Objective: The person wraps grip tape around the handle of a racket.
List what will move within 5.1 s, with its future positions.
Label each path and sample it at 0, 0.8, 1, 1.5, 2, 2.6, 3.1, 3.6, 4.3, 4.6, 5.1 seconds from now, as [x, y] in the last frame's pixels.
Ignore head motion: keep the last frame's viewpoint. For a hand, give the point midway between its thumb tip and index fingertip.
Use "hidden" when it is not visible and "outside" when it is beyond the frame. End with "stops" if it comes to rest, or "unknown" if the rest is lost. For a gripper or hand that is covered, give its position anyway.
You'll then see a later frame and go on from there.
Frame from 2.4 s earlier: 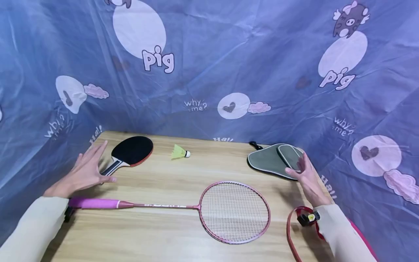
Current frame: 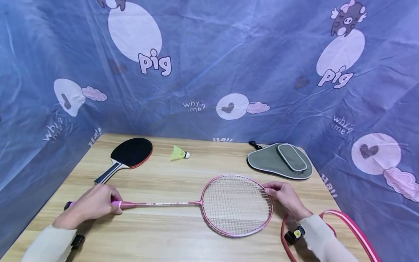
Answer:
pink badminton racket: [189, 204] [200, 191] [201, 188] [206, 174] [204, 168] [207, 159] [206, 136] [208, 114] [207, 92] [203, 84] [197, 78]
left hand: [123, 212] [134, 205] [135, 203] [137, 187] [135, 182] [142, 177] [153, 173] [170, 169] [186, 162] [193, 161] [198, 162]
right hand: [269, 190] [284, 167] [286, 163] [293, 148] [299, 139] [320, 120] [321, 114] [264, 127] [208, 154] [199, 165] [194, 177]

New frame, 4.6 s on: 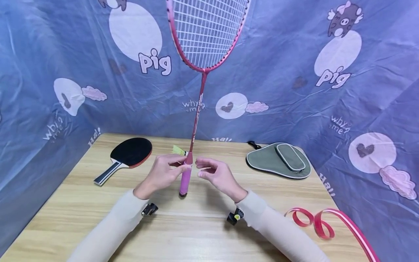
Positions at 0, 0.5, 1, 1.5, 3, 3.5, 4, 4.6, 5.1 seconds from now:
pink badminton racket: [202, 86] [197, 80] [198, 77] stops
red grip tape: [318, 219] [318, 219] [318, 219] [318, 219] [318, 219] [318, 219] [318, 219] [291, 219] [283, 212]
left hand: [194, 164] [200, 165] [202, 165] [203, 166] [202, 166] stops
right hand: [200, 168] [195, 180] [197, 181] [199, 182] [214, 178] [267, 168] [304, 198] [304, 218] [299, 217]

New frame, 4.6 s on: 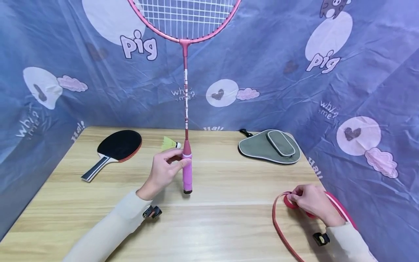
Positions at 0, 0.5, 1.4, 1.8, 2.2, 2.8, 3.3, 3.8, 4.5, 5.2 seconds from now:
pink badminton racket: [185, 62] [188, 62] [188, 62] [189, 61] [189, 61] [189, 61] [190, 59] [190, 59] [194, 62] [208, 66]
red grip tape: [289, 201] [279, 194] [288, 190] [276, 185] [263, 190] [247, 211] [237, 217] stops
right hand: [296, 200] [291, 200] [303, 179] [315, 146] [295, 121] [239, 117] [199, 141] [194, 152] stops

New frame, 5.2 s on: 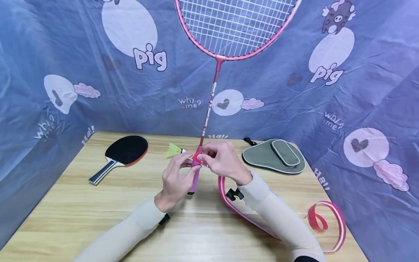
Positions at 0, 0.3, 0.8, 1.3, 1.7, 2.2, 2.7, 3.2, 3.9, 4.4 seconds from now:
pink badminton racket: [216, 76] [213, 74] [208, 74] [208, 74] [205, 72] [200, 67] [206, 62] [207, 60] [207, 64] [204, 66]
red grip tape: [247, 218] [248, 220] [254, 224] [255, 226] [252, 224] [263, 231] [260, 231] [254, 226] [254, 227] [259, 229]
left hand: [199, 160] [202, 161] [202, 163] [201, 162] [201, 159] [208, 165] stops

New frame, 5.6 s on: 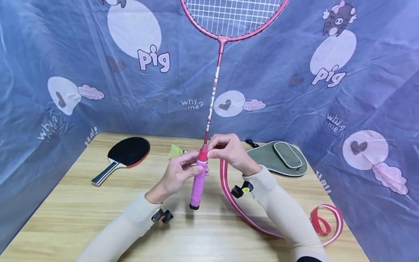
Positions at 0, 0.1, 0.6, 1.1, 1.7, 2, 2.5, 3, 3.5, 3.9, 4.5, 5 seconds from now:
pink badminton racket: [219, 60] [217, 58] [216, 60] [199, 59] [203, 58] [198, 59] [206, 64] [203, 58] [213, 59] [202, 63] [197, 62] [204, 58]
left hand: [209, 163] [209, 163] [208, 160] [207, 158] [205, 158] [204, 157] [208, 162] [205, 158] [203, 155] [206, 158] stops

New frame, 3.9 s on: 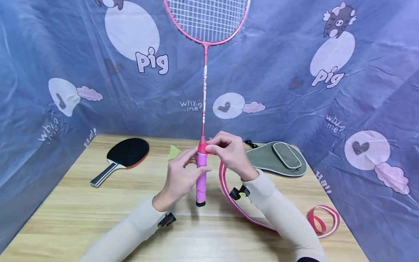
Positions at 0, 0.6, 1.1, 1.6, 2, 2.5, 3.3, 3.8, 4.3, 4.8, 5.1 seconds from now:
pink badminton racket: [206, 63] [201, 62] [207, 57] [192, 58] [205, 57] [212, 57] [215, 57] [231, 59] [221, 59] [204, 60] [207, 59]

